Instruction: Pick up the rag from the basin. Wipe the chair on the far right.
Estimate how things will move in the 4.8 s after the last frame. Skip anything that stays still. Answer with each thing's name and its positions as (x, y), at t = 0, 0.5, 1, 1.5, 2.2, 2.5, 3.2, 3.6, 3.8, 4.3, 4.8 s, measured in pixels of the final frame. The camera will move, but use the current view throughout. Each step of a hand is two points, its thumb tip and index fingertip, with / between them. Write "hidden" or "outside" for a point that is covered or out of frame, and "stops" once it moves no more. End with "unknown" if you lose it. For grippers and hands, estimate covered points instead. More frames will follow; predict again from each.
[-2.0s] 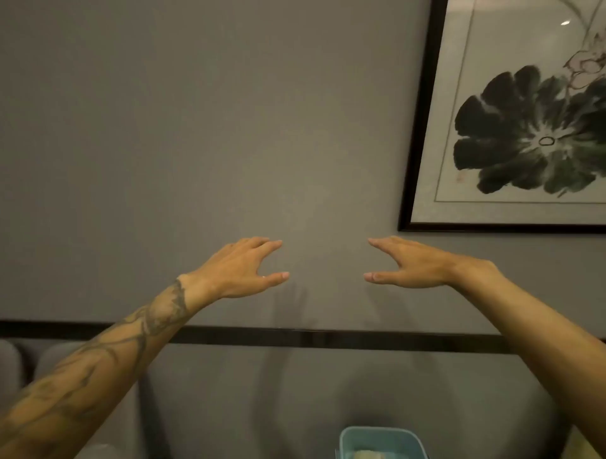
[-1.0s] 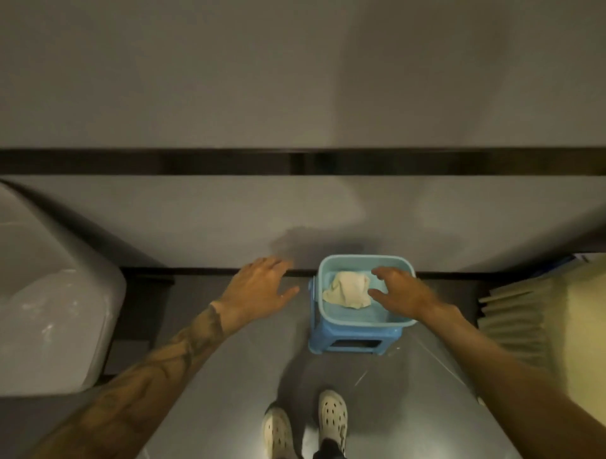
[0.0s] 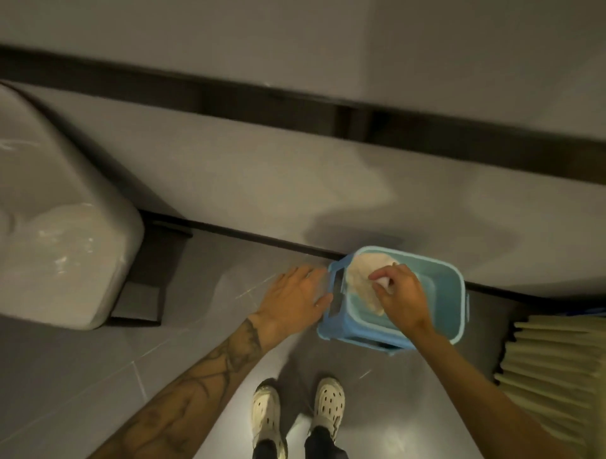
pale yellow-white rag: (369, 277) (90, 315) outside outside (74, 280) (96, 252) (100, 246) (87, 263) (86, 254) (79, 258) (71, 256)
left hand: (327, 292)/(321, 267) outside/(4, 289) outside outside outside/(5, 272) (10, 274)/(12, 262) stops
right hand: (376, 287)/(373, 282) (107, 308)/(70, 306) outside outside (54, 279)/(76, 261) (80, 248)/(92, 233) (87, 243)/(95, 228) (71, 261)/(78, 244) (65, 252)/(77, 236) (58, 258)/(66, 241) (53, 255)/(57, 240)

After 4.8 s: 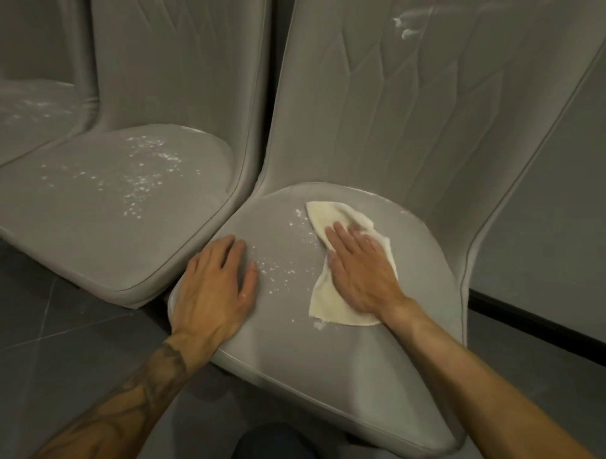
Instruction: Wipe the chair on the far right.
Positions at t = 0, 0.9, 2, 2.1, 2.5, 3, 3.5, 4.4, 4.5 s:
pale yellow-white rag: (349, 264) (311, 241) (353, 229) (344, 227) (342, 226) (285, 230) (252, 283) (259, 310) (255, 300)
left hand: (253, 266)/(240, 246) (247, 266)/(239, 249) (243, 265)/(237, 248) (243, 264)/(237, 249) (239, 265)/(236, 253) (194, 267)/(198, 262) (190, 268)/(195, 254) (194, 268)/(194, 262) (195, 268)/(195, 262)
right hand: (333, 252)/(331, 228) (298, 228)/(296, 210) (342, 216)/(341, 197) (331, 210)/(335, 194) (330, 210)/(332, 195) (266, 222)/(262, 202) (228, 275)/(212, 250) (236, 302)/(230, 269) (229, 288)/(229, 253)

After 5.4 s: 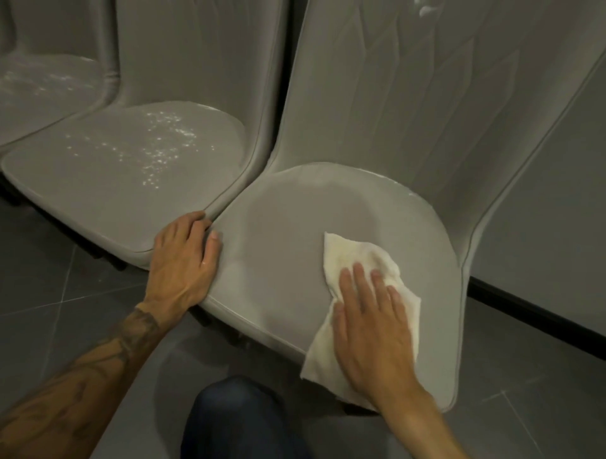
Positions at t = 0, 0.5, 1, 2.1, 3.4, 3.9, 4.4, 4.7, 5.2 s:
pale yellow-white rag: (363, 315) (412, 336) (424, 360) (319, 315) (228, 257) (389, 248) (406, 233) (376, 207) (372, 202)
left hand: (213, 235)/(208, 231) (214, 236)/(207, 230) (213, 237)/(205, 232) (202, 238)/(192, 217) (180, 237)/(182, 222) (231, 193)/(225, 193) (242, 201)/(243, 197) stops
right hand: (342, 303)/(350, 269) (394, 324)/(403, 292) (399, 369)/(398, 324) (289, 330)/(290, 289) (196, 250)/(205, 222) (381, 234)/(397, 227) (409, 211)/(416, 209) (374, 185)/(387, 185) (378, 179)/(387, 179)

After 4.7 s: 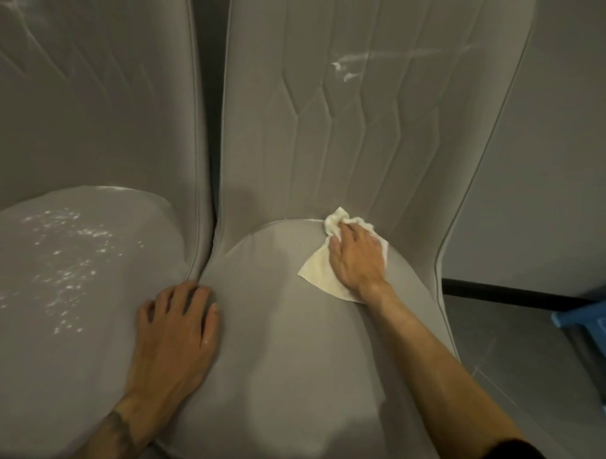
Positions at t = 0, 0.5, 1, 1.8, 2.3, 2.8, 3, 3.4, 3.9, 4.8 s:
pale yellow-white rag: (344, 257) (338, 253) (323, 248) (276, 252) (289, 245) (250, 282) (255, 286) (375, 153) (432, 57) (430, 55)
left hand: (208, 309)/(205, 298) (209, 308)/(205, 298) (209, 307)/(203, 299) (208, 308)/(203, 300) (208, 307)/(204, 298) (204, 306)/(203, 300) (206, 307)/(203, 301) (240, 212)/(225, 200) (277, 52)/(264, 17) (274, 54)/(262, 19)
right hand: (338, 237)/(346, 231) (339, 230)/(344, 225) (320, 229)/(322, 226) (266, 230)/(270, 232) (280, 225)/(283, 226) (221, 269)/(223, 266) (254, 251)/(242, 251) (408, 138)/(392, 130) (406, 64)/(435, 18) (404, 82)/(414, 34)

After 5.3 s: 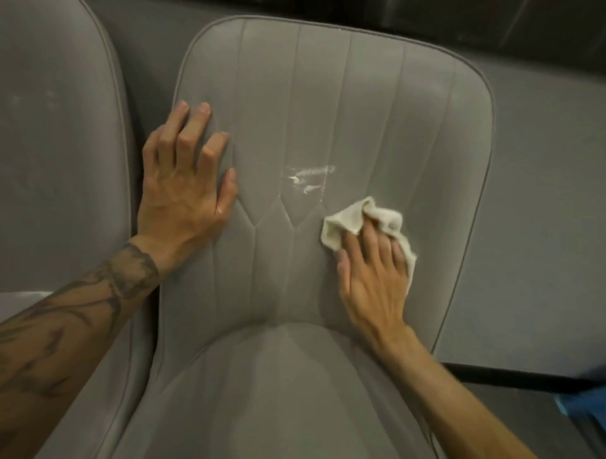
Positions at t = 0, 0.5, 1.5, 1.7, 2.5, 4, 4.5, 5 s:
pale yellow-white rag: (370, 241) (358, 253) (345, 268) (342, 280) (344, 263) (350, 242) (374, 185) (344, 141)
left hand: (224, 167)/(211, 134) (225, 168)/(212, 133) (224, 168)/(211, 136) (223, 166)/(211, 134) (214, 211)/(205, 171) (209, 223)/(202, 184) stops
right hand: (345, 251)/(353, 217) (334, 269)/(348, 235) (327, 279)/(343, 249) (320, 292)/(338, 262) (325, 274)/(344, 245) (332, 250)/(352, 220) (350, 200)/(374, 165) (321, 160)/(337, 116)

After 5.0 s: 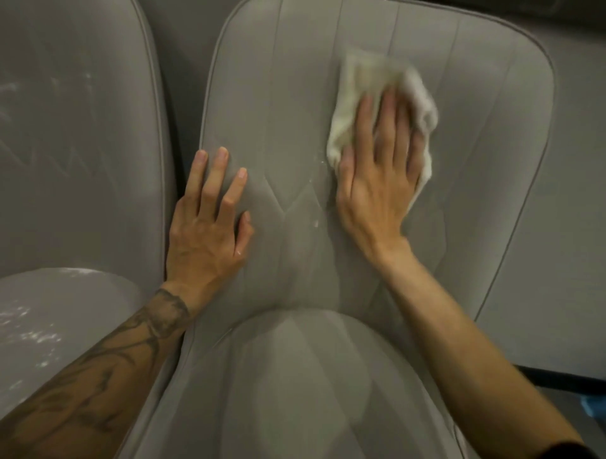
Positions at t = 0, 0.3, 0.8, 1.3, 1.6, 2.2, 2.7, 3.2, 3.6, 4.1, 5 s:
pale yellow-white rag: (382, 125) (336, 204) (327, 204) (332, 159) (301, 186) (313, 264) (306, 241) (327, 173) (312, 219) (288, 173) (225, 235)
left hand: (239, 208)/(233, 167) (239, 207)/(232, 167) (238, 207)/(233, 166) (239, 206)/(234, 166) (239, 207)/(233, 166) (239, 207)/(234, 167) (240, 206)/(234, 166) (238, 207)/(233, 166) (239, 207)/(234, 166) (231, 212)/(224, 164) (200, 302)/(206, 283)
right hand: (356, 145)/(377, 98) (316, 227)/(324, 188) (312, 221)/(314, 181) (316, 181)/(318, 136) (285, 212)/(292, 171) (298, 263)/(302, 228) (290, 240)/(305, 204) (303, 177)/(331, 135) (291, 222)/(308, 181) (268, 175)/(274, 128) (207, 245)/(194, 208)

